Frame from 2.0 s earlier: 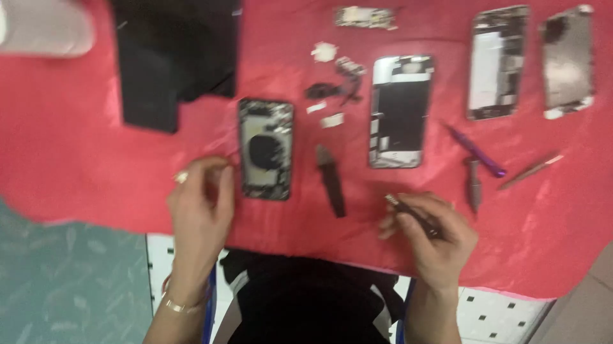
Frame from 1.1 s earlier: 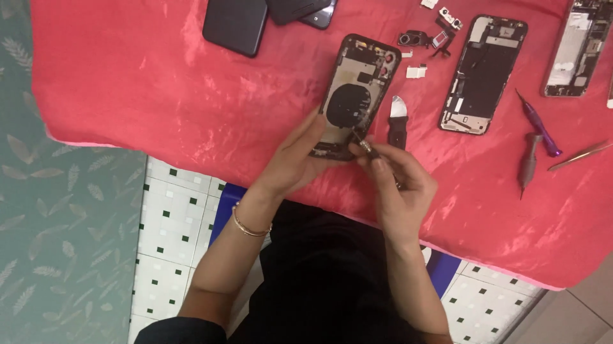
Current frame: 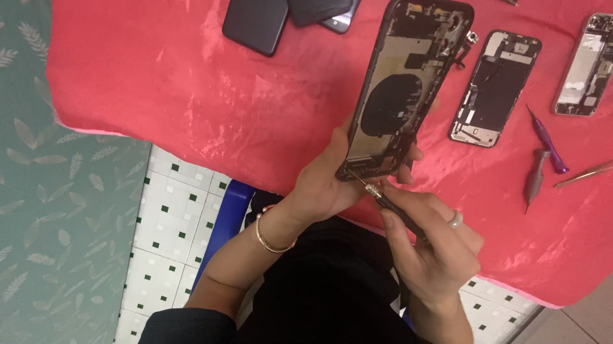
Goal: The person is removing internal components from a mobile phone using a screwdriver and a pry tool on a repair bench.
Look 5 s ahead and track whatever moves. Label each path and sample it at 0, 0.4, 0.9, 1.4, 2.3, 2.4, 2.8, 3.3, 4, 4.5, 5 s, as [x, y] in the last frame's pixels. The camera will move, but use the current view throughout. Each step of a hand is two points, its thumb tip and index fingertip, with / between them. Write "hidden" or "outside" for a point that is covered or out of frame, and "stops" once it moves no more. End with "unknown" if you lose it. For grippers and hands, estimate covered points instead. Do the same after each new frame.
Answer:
black phone rear housing with round charging coil: [402, 91] [405, 97] [409, 105] [408, 110] [405, 113] [405, 113] [408, 114] [410, 114] [400, 113] stops
black screwdriver with silver collar: [391, 206] [388, 213] [390, 222] [390, 228] [393, 223] stops
left hand: [338, 131]/[404, 125] [340, 140]/[409, 130] [343, 152]/[403, 137] [342, 173]/[389, 109] [348, 169]/[388, 108] [350, 170]/[389, 109] [355, 169]/[389, 105] [352, 169]/[386, 109] [348, 167]/[385, 114] [348, 166]/[385, 112] [349, 164]/[382, 108]
right hand: [383, 206]/[393, 192] [381, 213]/[389, 199] [384, 222]/[388, 209] [381, 226]/[381, 210] [379, 222]/[384, 209] [375, 220]/[383, 212] [380, 224]/[378, 207] [377, 223]/[382, 210] [378, 223]/[379, 207] [382, 221]/[380, 208] [384, 220]/[382, 206]

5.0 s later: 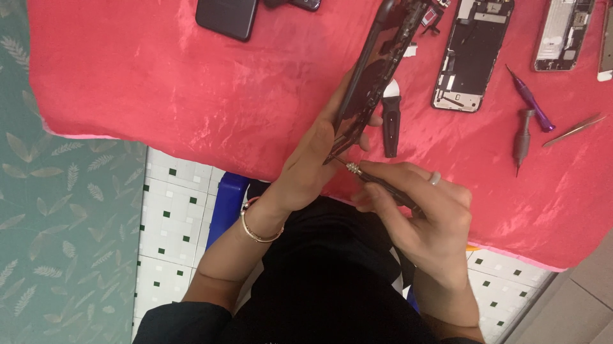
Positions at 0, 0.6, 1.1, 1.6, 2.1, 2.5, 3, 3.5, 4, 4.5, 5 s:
black phone rear housing with round charging coil: [375, 74] [378, 75] [382, 77] [383, 77] [384, 77] [379, 76] [380, 78] [382, 81] stops
left hand: [324, 125]/[358, 73] [326, 127]/[358, 76] [329, 127]/[359, 79] [330, 128]/[362, 77] [336, 128]/[365, 74] [328, 126]/[369, 81] [330, 122]/[373, 89] [332, 135]/[361, 81] [329, 130]/[359, 82] [333, 134]/[362, 80] [331, 135]/[362, 82]
right hand: [367, 181]/[364, 168] [364, 179]/[359, 169] [362, 180]/[364, 171] [364, 183]/[366, 174] [374, 181]/[368, 166] [368, 184]/[370, 167] [370, 183]/[366, 169] [373, 183]/[368, 172] [367, 184]/[362, 179] [369, 189]/[367, 178] [365, 185]/[364, 185]

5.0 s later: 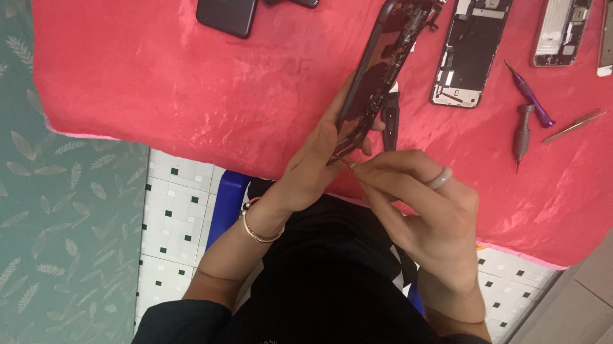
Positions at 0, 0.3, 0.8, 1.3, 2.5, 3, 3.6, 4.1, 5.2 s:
black phone rear housing with round charging coil: [379, 75] [382, 76] [383, 77] [383, 77] [382, 66] [382, 62] [377, 62] [353, 72] [349, 65]
black screwdriver with silver collar: [379, 183] [382, 186] [383, 186] [382, 186] [390, 167] [392, 165] [390, 163] [444, 151] [527, 94]
left hand: [327, 126]/[359, 76] [328, 125]/[359, 73] [329, 129]/[362, 76] [328, 127]/[360, 76] [337, 107]/[362, 61] [337, 99]/[362, 60] [331, 96]/[367, 66] [342, 84]/[340, 44] [496, 39]/[495, 37]
right hand: [361, 176]/[360, 177] [365, 180]/[364, 166] [368, 183]/[369, 169] [366, 179]/[366, 180] [374, 169]/[373, 154] [379, 164]/[375, 155] [376, 158]/[370, 158] [439, 147]/[431, 147] [513, 96]/[513, 92]

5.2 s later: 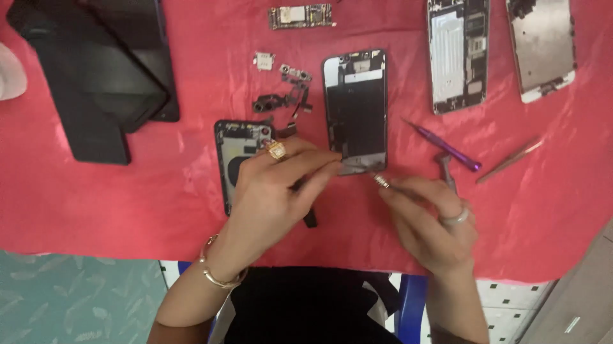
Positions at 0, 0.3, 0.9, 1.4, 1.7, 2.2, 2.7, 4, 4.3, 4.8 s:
black screwdriver with silver collar: [402, 193] [412, 162] [414, 156] [412, 154] [409, 143] [400, 140] [390, 145] stops
left hand: [335, 164]/[336, 160] [361, 117]/[359, 116] [361, 106]/[359, 98] [336, 121]/[335, 110] [345, 120]/[346, 106] [347, 115]/[349, 105] [343, 113]/[350, 104] [342, 113]/[355, 103] stops
right hand: [389, 195]/[386, 193] [404, 163]/[407, 159] [407, 154]/[413, 154] [411, 149]/[418, 145] [409, 139]/[412, 135] [397, 137]/[402, 129] [388, 143]/[390, 137] stops

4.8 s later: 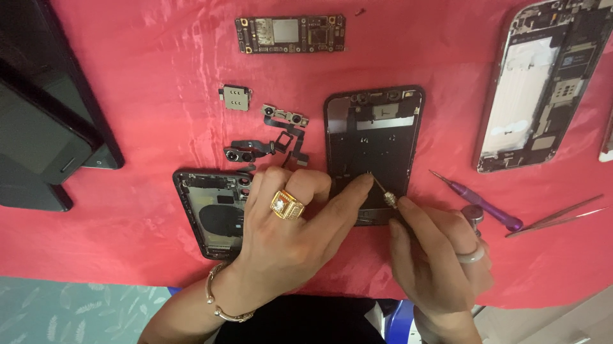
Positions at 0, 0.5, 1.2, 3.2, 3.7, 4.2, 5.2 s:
black screwdriver with silver collar: [404, 217] [404, 216] [409, 220] [338, 298] [334, 292] [343, 276] [343, 276]
pry tool with black handle and metal blade: hidden hidden hidden [282, 240] [282, 240] [282, 240] [299, 240]
right hand: [401, 209]/[404, 205] [403, 210]/[408, 207] [410, 212]/[416, 209] outside/[290, 339] [304, 340]/[299, 334] [435, 309]/[447, 304] [298, 296]/[301, 277]

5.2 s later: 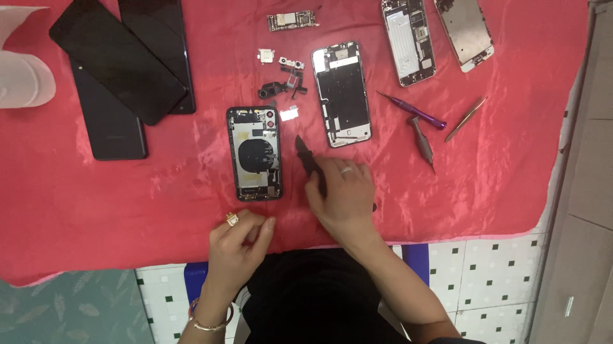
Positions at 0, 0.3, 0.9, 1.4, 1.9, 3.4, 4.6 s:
pry tool with black handle and metal blade: [310, 165] [364, 140] [370, 125] [365, 118] [362, 115] [369, 106] [370, 105]
left hand: [271, 219]/[264, 233] [290, 227]/[282, 237] [309, 226]/[297, 235] stops
right hand: [318, 176]/[317, 161] [381, 151]/[371, 133] [382, 126]/[379, 116] [375, 117]/[371, 107] [372, 112]/[369, 104] [383, 104]/[377, 93] [385, 102]/[378, 92]

